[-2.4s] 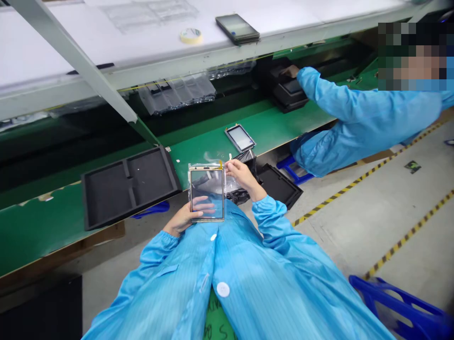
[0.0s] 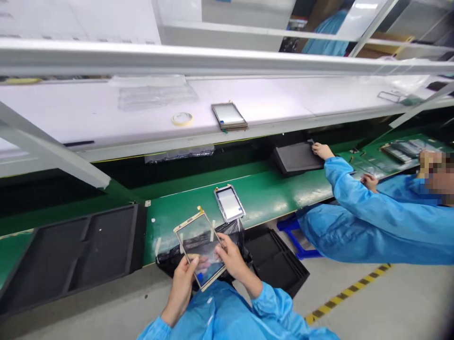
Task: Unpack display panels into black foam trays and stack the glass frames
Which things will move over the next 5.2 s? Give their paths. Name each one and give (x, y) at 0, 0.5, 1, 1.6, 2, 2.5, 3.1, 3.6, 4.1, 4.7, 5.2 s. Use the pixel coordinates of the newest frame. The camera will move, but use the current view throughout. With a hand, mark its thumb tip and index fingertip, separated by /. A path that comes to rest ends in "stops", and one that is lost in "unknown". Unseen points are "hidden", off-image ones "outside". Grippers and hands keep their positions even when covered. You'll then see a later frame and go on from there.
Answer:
glass frame with blue tab: (201, 249) (234, 111) (229, 112) stops
glass frame with blue tab: (229, 203) (229, 203) (229, 203) (229, 203) (229, 203) (227, 200) (236, 198) (187, 252) (192, 278) (188, 287) (172, 286)
left hand: (199, 257)/(199, 256) (194, 262)/(193, 257) (179, 272)/(181, 266) (121, 321)/(131, 309) (112, 326)/(122, 315) (147, 302)/(151, 295) (182, 271)/(184, 267) (189, 258)/(195, 247) unknown
right hand: (216, 247)/(214, 235) (242, 108)/(246, 108) (235, 110)/(237, 106) (139, 278)/(132, 273) (196, 232)/(196, 224) (225, 219)/(229, 207) (250, 206)/(249, 201) (195, 285)/(196, 258) (176, 330)/(179, 312) (167, 335)/(170, 316) (159, 320)/(162, 318)

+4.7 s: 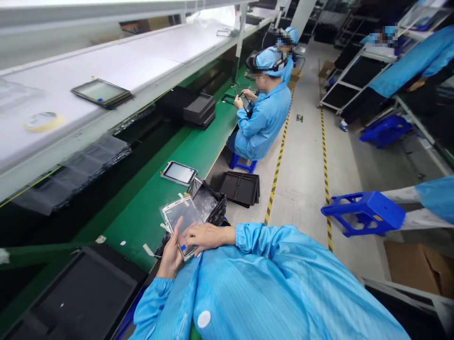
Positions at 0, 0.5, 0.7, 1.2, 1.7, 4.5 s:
glass frame with blue tab: (185, 225) (175, 234) (170, 239) (173, 252) (176, 248) (163, 248)
clear protective film: hidden hidden hidden (185, 189) (159, 225) hidden
left hand: (181, 226)/(183, 217) (166, 243)/(172, 227) (177, 261)/(170, 232) (170, 262)/(175, 245) (176, 256)/(181, 247) (168, 245)/(171, 243)
right hand: (193, 253)/(188, 247) (183, 256)/(186, 255) (177, 253)/(180, 252) (197, 169)/(196, 167) (178, 209)/(182, 212) (182, 216)/(183, 221)

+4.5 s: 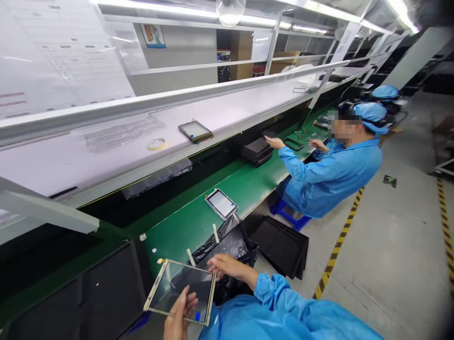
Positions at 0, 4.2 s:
glass frame with blue tab: (181, 291) (196, 129)
right hand: (210, 262)/(208, 267) (259, 207)/(257, 199)

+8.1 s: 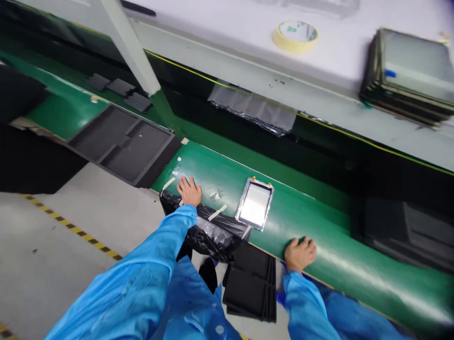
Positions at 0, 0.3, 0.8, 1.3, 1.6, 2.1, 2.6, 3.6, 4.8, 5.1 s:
silver-backed display panel: (121, 87) (121, 87) (121, 87) (121, 87) (131, 79) (90, 86) (76, 94) (19, 119) (139, 150) (131, 142)
silver-backed display panel: (138, 101) (138, 101) (138, 101) (138, 101) (138, 101) (138, 101) (162, 104) (49, 115) hidden hidden
left hand: (198, 185)/(190, 177) (197, 187)/(192, 178) (63, 229)/(77, 229) (31, 154)/(54, 162) (41, 117)/(60, 127) (88, 82)/(96, 85) (72, 92)/(79, 93) (12, 109)/(39, 118) (144, 145)/(146, 144) (120, 139)/(129, 136)
right hand: (295, 240)/(306, 236) (284, 258)/(288, 253) (129, 189)/(131, 182) (127, 92)/(131, 83) (135, 93)/(136, 84) (110, 97)/(109, 92) (156, 107)/(160, 102) (35, 110)/(54, 117) (132, 175)/(140, 170) (128, 144)/(135, 138)

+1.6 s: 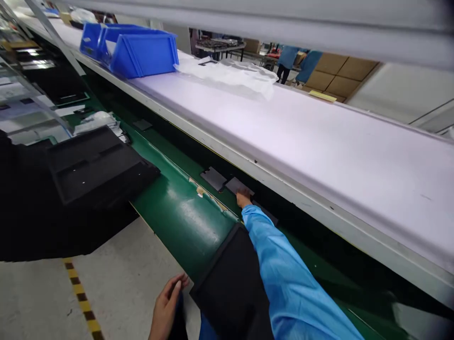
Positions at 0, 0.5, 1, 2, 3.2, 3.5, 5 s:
silver-backed display panel: (239, 187) (219, 212) (218, 237) outside outside outside hidden
silver-backed display panel: (267, 214) (267, 214) (275, 225) outside hidden hidden hidden
silver-backed display panel: (214, 178) (214, 178) (214, 178) (214, 178) (214, 178) (214, 178) (172, 217)
left hand: (181, 280)/(185, 276) (222, 211)/(224, 209) (216, 237)/(216, 230) (197, 338)/(205, 324) (292, 336)/(282, 319) (266, 327)/(267, 309) (153, 211)/(161, 214)
right hand: (239, 200)/(239, 189) (235, 225)/(231, 214) (269, 231)/(267, 219) outside/(234, 338) outside outside (167, 208)/(169, 207)

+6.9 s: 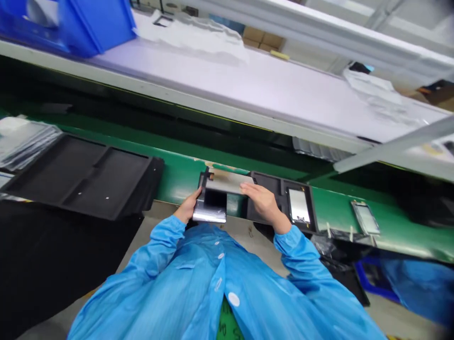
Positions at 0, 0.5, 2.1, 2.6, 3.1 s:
silver-backed display panel: (229, 182) (277, 254) (276, 202) (274, 204) (290, 214)
left hand: (204, 188)/(212, 191) (259, 241)/(259, 233) (266, 209)/(263, 202) unknown
right hand: (249, 196)/(239, 191) (293, 241)/(284, 243) (275, 205)/(275, 201) (268, 210)/(269, 204) (278, 223)/(277, 217)

